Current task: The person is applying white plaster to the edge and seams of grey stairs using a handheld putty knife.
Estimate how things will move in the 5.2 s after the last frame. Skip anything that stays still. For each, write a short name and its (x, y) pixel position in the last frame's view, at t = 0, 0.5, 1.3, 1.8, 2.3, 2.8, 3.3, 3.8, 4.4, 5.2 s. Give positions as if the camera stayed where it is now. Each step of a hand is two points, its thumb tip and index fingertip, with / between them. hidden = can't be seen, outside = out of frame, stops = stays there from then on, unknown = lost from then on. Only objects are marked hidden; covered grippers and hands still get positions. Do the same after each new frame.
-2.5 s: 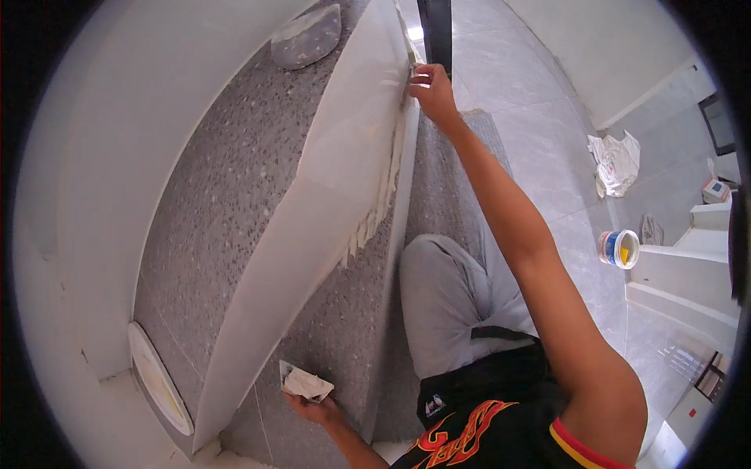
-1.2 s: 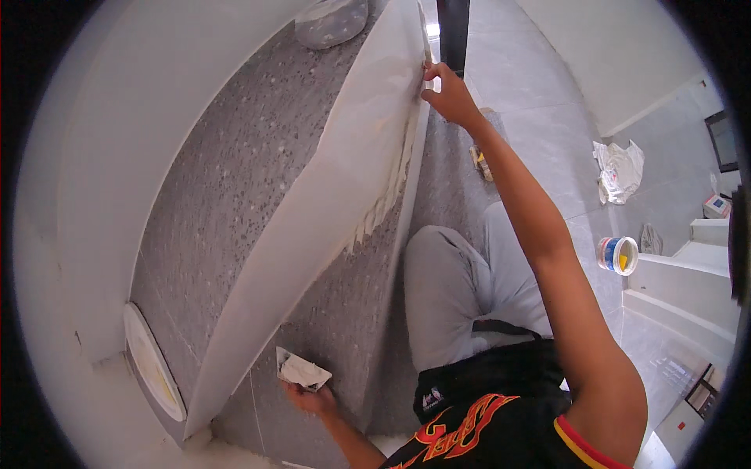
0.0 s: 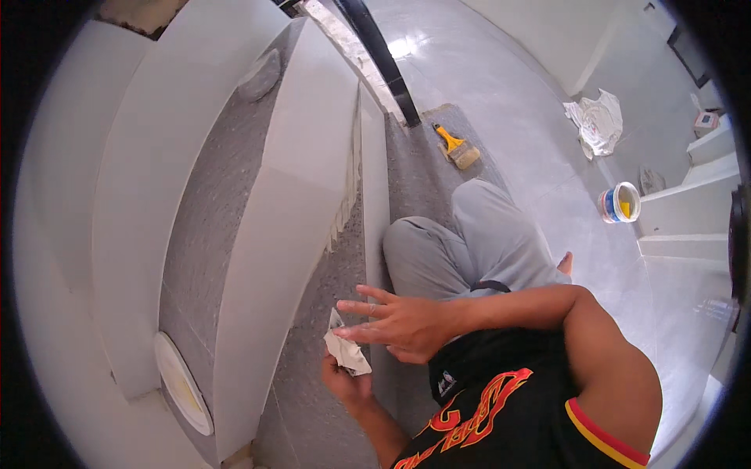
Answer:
wide metal putty knife loaded with plaster: (346, 348) (315, 362) (321, 374) (326, 370) (356, 354) (388, 346) (332, 372) (331, 393) (332, 382) (351, 348)
grey curved scraper: (259, 76) (259, 76) (259, 76) (259, 76) (259, 76) (259, 76) (259, 76) (259, 76) (273, 96) (359, 329)
left hand: (328, 349)/(334, 338) (308, 368)/(313, 358) (312, 382)/(311, 370) (317, 378)/(310, 364) (337, 364)/(335, 345) (369, 357)/(365, 335) (324, 391)/(314, 379) (321, 409)/(315, 398) (323, 399)/(312, 387) (336, 361)/(327, 345)
right hand: (396, 343)/(341, 332) (409, 223)/(387, 207) (396, 140)/(377, 132) (398, 184)/(359, 168) (402, 308)/(353, 301) (422, 319)/(381, 342) (380, 319)/(338, 338) (276, 61)/(302, 23) (236, 101)/(235, 85) (360, 332)/(342, 357)

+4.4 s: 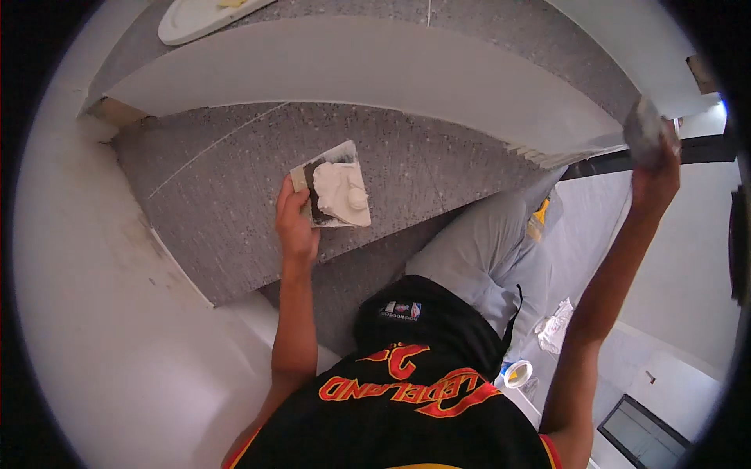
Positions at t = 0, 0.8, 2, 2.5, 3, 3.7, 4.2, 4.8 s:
wide metal putty knife loaded with plaster: (334, 188) (406, 198) (289, 180) (289, 180) (289, 181) (288, 183) stops
grey curved scraper: (644, 131) (448, 204) (436, 178) (441, 157) (427, 135) (418, 135) (431, 137) (449, 156)
left hand: (302, 186)/(307, 162) (379, 184)/(388, 164) (261, 183)/(266, 160) (258, 185)/(264, 160) (260, 185)/(265, 161) (260, 186)/(264, 160) (258, 186)/(265, 162) (256, 189)/(262, 166)
right hand: (667, 133)/(661, 115) (478, 216)/(451, 207) (468, 181)/(442, 176) (470, 159)/(442, 155) (450, 142)/(432, 130) (441, 140)/(423, 128) (442, 149)/(436, 132) (470, 157)/(449, 147)

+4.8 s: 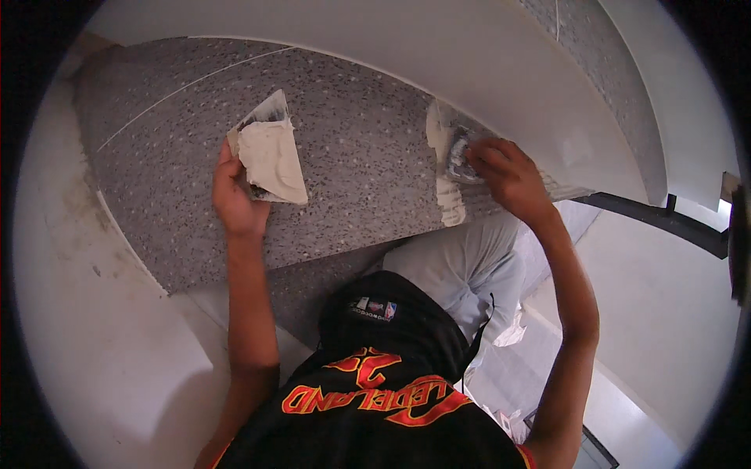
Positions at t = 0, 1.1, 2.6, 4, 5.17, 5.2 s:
wide metal putty knife loaded with plaster: (269, 152) (268, 150) (258, 148) (283, 139) (427, 191) (438, 192)
grey curved scraper: (465, 156) (439, 127) (450, 244) (434, 235) (500, 247) (503, 248)
left hand: (231, 152)/(243, 119) (230, 152)/(244, 118) (228, 147)/(244, 115) (250, 136)/(270, 112) (423, 172)/(439, 155) (434, 170)/(449, 152)
right hand: (493, 170)/(476, 153) (447, 151)/(453, 136) (477, 263)/(468, 242) (455, 252)/(454, 231) (494, 264)/(509, 248) (497, 268)/(512, 253)

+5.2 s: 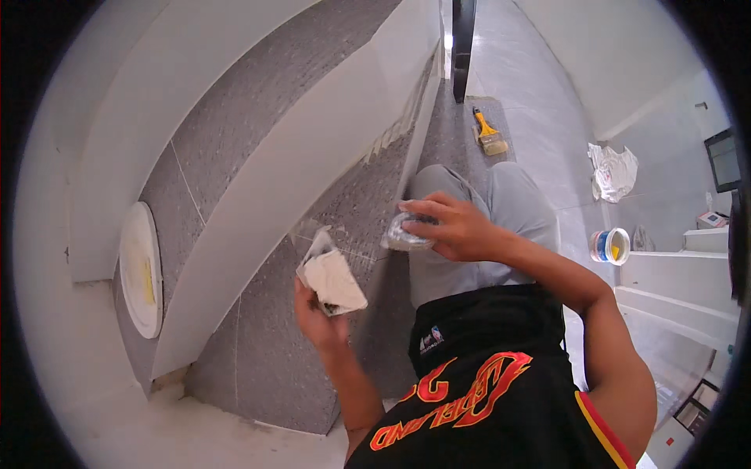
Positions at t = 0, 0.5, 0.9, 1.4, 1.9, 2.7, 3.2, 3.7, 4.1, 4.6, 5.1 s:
wide metal putty knife loaded with plaster: (330, 277) (378, 236) (288, 208) (229, 34) (206, 50) (226, 37) (221, 47) (234, 31) (220, 42) stops
grey curved scraper: (407, 231) (441, 209) (446, 173) (409, 152) (415, 141) (420, 101) (427, 101) (432, 69) (443, 59) (415, 124) (453, 84)
left hand: (305, 282)/(308, 257) (346, 232)/(354, 211) (245, 202)/(260, 176) (214, 36)/(232, 28) (203, 46)/(227, 24) (212, 41)/(233, 31) (206, 47)/(223, 40) (218, 32)/(246, 19) (209, 39)/(238, 18) (217, 31)/(243, 14) (210, 38)/(235, 24)
right hand: (435, 236)/(409, 228) (475, 216)/(448, 202) (463, 186)/(456, 171) (412, 152)/(410, 158) (412, 146)/(422, 152) (416, 104)/(423, 116) (423, 99)/(424, 118) (425, 69)/(436, 83) (447, 68)/(450, 64) (425, 139)/(425, 119) (454, 87)/(450, 92)

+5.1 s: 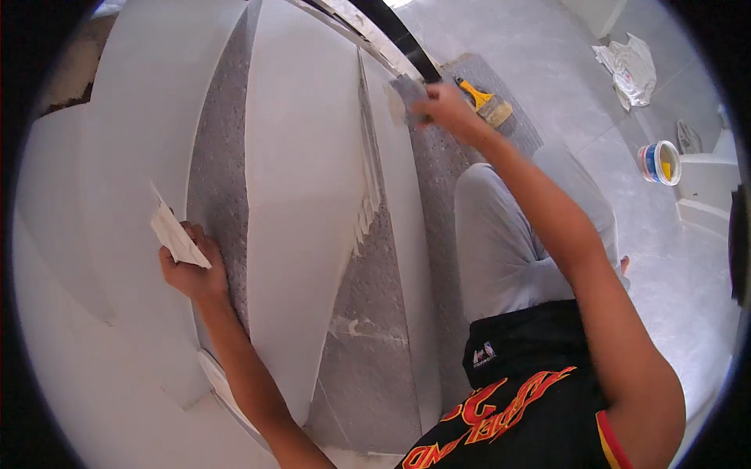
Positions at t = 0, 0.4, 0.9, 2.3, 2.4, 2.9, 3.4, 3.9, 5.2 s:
grey curved scraper: (408, 96) (372, 54) (384, 41) (361, 44) (378, 41) (377, 55) (361, 74) (377, 51) (362, 36)
left hand: (170, 239)/(176, 219) (169, 242)/(176, 217) (172, 242)/(179, 219) (172, 244)/(177, 218) (172, 244)/(177, 217) (172, 242)/(175, 208) (171, 241)/(173, 205) (171, 236)/(175, 202) (167, 229)/(171, 195)
right hand: (411, 100)/(412, 104) (366, 51)/(378, 59) (377, 34)/(392, 42) (356, 33)/(368, 43) (372, 32)/(384, 39) (372, 44)/(385, 52) (354, 87)/(377, 80) (382, 60)/(388, 50) (363, 55)/(369, 46)

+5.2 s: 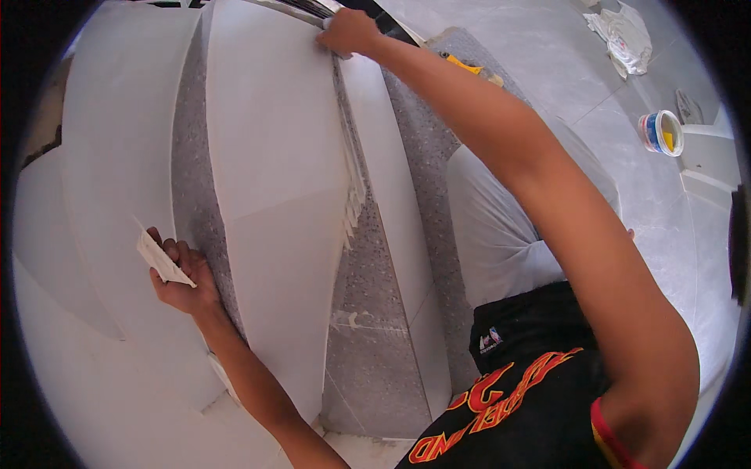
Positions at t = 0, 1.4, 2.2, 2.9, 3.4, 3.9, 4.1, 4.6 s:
wide metal putty knife loaded with plaster: (162, 258) (158, 247) (165, 226) (367, 320) (352, 339) (355, 353) stops
grey curved scraper: (327, 26) (393, 193) (385, 183) (425, 291) (416, 330) (427, 320) (418, 329) (416, 310)
left hand: (154, 256)/(152, 222) (157, 260)/(159, 235) (182, 240)/(161, 238) (331, 326)/(331, 300) (334, 350)/(327, 331) (341, 366)/(329, 353) stops
right hand: (332, 45)/(337, 36) (400, 202)/(417, 208) (390, 212)/(402, 201) (458, 284)/(424, 283) (444, 317)/(419, 322) (429, 327)/(431, 320) (418, 335)/(423, 327) (411, 316)/(419, 306)

